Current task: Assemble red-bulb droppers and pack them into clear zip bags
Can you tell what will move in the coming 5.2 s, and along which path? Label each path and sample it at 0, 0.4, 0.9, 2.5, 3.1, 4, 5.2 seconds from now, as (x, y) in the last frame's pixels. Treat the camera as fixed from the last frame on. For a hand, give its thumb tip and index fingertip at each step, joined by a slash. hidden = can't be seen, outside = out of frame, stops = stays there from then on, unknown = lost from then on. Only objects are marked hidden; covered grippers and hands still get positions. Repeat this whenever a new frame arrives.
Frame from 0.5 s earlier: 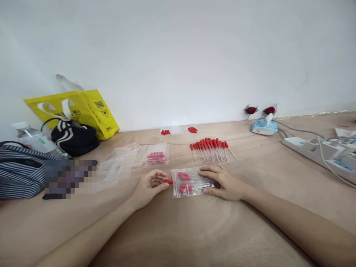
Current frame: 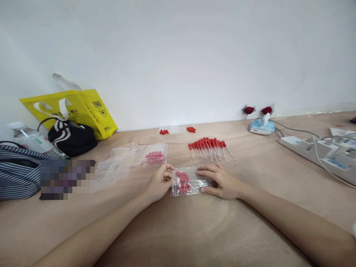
clear zip bag: (192, 181) (192, 182) (189, 186) (150, 153) stops
clear zip bag: hidden hidden hidden (108, 168) (181, 181) (185, 183) (185, 183)
red-bulb dropper: (229, 151) (229, 151) (229, 151) (229, 151) (229, 151) (229, 151) (219, 158)
left hand: (179, 180)/(174, 172) (174, 175)/(172, 168) (185, 180)/(177, 178) (117, 164)/(119, 165) (187, 204)/(194, 181) (181, 192)/(186, 175) unknown
right hand: (203, 193)/(195, 174) (202, 191)/(194, 178) (203, 195)/(193, 177) (202, 189)/(194, 175) (204, 187)/(199, 182) (207, 176)/(204, 177) (220, 151)/(225, 141)

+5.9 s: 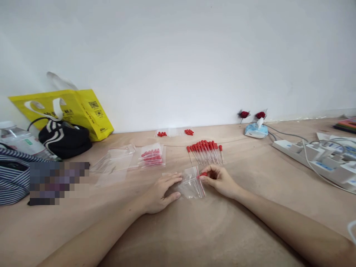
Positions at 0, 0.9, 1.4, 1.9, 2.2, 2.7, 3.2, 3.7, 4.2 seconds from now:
red-bulb dropper: (196, 178) (188, 186) stops
red-bulb dropper: hidden (221, 154) (223, 153) (215, 165) (208, 166) (191, 180) (187, 183) stops
left hand: (179, 194)/(184, 180) (182, 191)/(186, 182) (170, 200)/(178, 188) (172, 198)/(178, 183) (173, 199)/(178, 180) (174, 199)/(178, 180) (174, 199)/(179, 180) (174, 200)/(181, 185) (174, 201)/(180, 185)
right hand: (200, 178)/(203, 176) (206, 167)/(209, 169) (223, 149)/(223, 148) (219, 156)/(219, 153) (212, 162)/(216, 159) (199, 179)/(200, 185) (198, 187)/(195, 182) (212, 154)/(213, 156) (213, 142)/(213, 144)

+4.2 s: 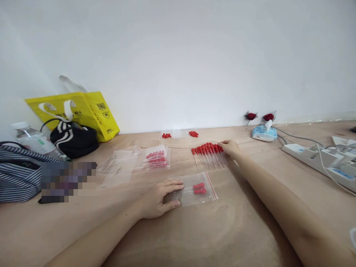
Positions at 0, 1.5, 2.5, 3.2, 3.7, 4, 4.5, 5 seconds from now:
red-bulb dropper: (224, 156) (196, 183) (192, 187) stops
red-bulb dropper: hidden hidden (223, 155) (223, 154) (215, 168) (203, 176) (192, 182) (191, 184)
left hand: (180, 204)/(186, 189) (179, 202)/(184, 181) (180, 203)/(186, 186) (180, 204)/(187, 186) (178, 203)/(183, 180) (180, 202)/(183, 174) (180, 203)/(185, 179) (179, 203)/(177, 193)
right hand: (218, 144)/(219, 146) (205, 178)/(207, 180) (217, 153)/(219, 153) (221, 151)/(226, 141) (217, 163)/(222, 163) (207, 172)/(211, 171) (200, 176)/(203, 179) (215, 158)/(216, 159)

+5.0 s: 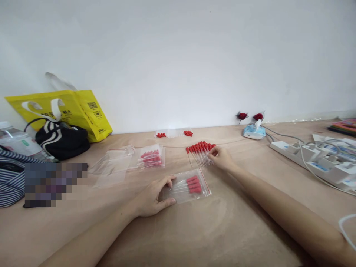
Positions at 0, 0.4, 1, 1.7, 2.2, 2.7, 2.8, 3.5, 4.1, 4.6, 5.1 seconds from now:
clear zip bag: (187, 187) (187, 187) (187, 186) (187, 188) (188, 187) (187, 187) (187, 187) (186, 187) (187, 186) (182, 192) (148, 134)
red-bulb dropper: hidden (213, 153) (216, 159) (210, 165) (195, 175) (190, 181) (190, 181) (185, 182) hidden hidden hidden
left hand: (174, 201)/(171, 191) (174, 201)/(174, 186) (173, 200)/(170, 193) (173, 201)/(178, 184) (173, 201)/(179, 184) (174, 201)/(179, 184) (173, 201)/(179, 184) (174, 201)/(179, 181) (181, 184)/(183, 173) (195, 184)/(191, 178) (157, 136)/(153, 128)
right hand: (208, 156)/(209, 157) (207, 153)/(206, 149) (213, 160)/(219, 144) (210, 160)/(219, 158) (200, 174)/(204, 173) (197, 178)/(201, 181) (197, 178)/(204, 184) (195, 179)/(198, 181) (197, 175)/(201, 168) (197, 177)/(200, 168) (199, 177)/(201, 169)

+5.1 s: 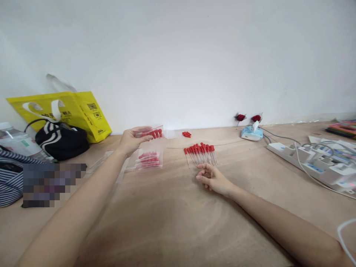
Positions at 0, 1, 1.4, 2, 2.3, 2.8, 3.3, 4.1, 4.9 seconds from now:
clear zip bag: (146, 135) (155, 155) stops
clear zip bag: hidden (107, 163) (131, 174) (184, 196) (184, 197) (184, 197) (184, 198) (185, 195) (184, 193)
red-bulb dropper: hidden hidden hidden hidden (212, 154) (208, 153) (208, 170) (191, 191) (181, 193)
left hand: (155, 137)/(151, 129) (123, 159)/(115, 162) unknown
right hand: (195, 178)/(198, 170) (195, 179)/(197, 171) (198, 174)/(198, 169) (209, 158)/(208, 157) (207, 152)/(209, 148) (207, 155)/(212, 142) (206, 169)/(213, 152) (200, 190)/(206, 186) (206, 157)/(206, 161)

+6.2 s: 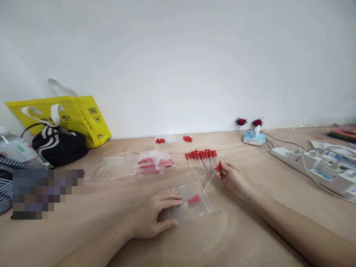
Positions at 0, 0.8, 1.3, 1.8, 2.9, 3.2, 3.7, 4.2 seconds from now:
red-bulb dropper: (211, 178) (188, 202) stops
red-bulb dropper: hidden hidden (205, 161) (204, 160) (191, 194) (188, 199) stops
left hand: (176, 225)/(186, 205) (177, 223)/(186, 195) (176, 223)/(186, 206) (174, 226)/(184, 205) (174, 219)/(182, 192) (174, 219)/(182, 195) (175, 220)/(183, 201) (175, 221)/(184, 202)
right hand: (221, 161)/(221, 168) (198, 198)/(204, 205) (201, 155)/(201, 157) (200, 147)/(202, 150) (203, 188)/(203, 185) (198, 190)/(204, 191) (200, 156)/(201, 157) (195, 150)/(197, 152)

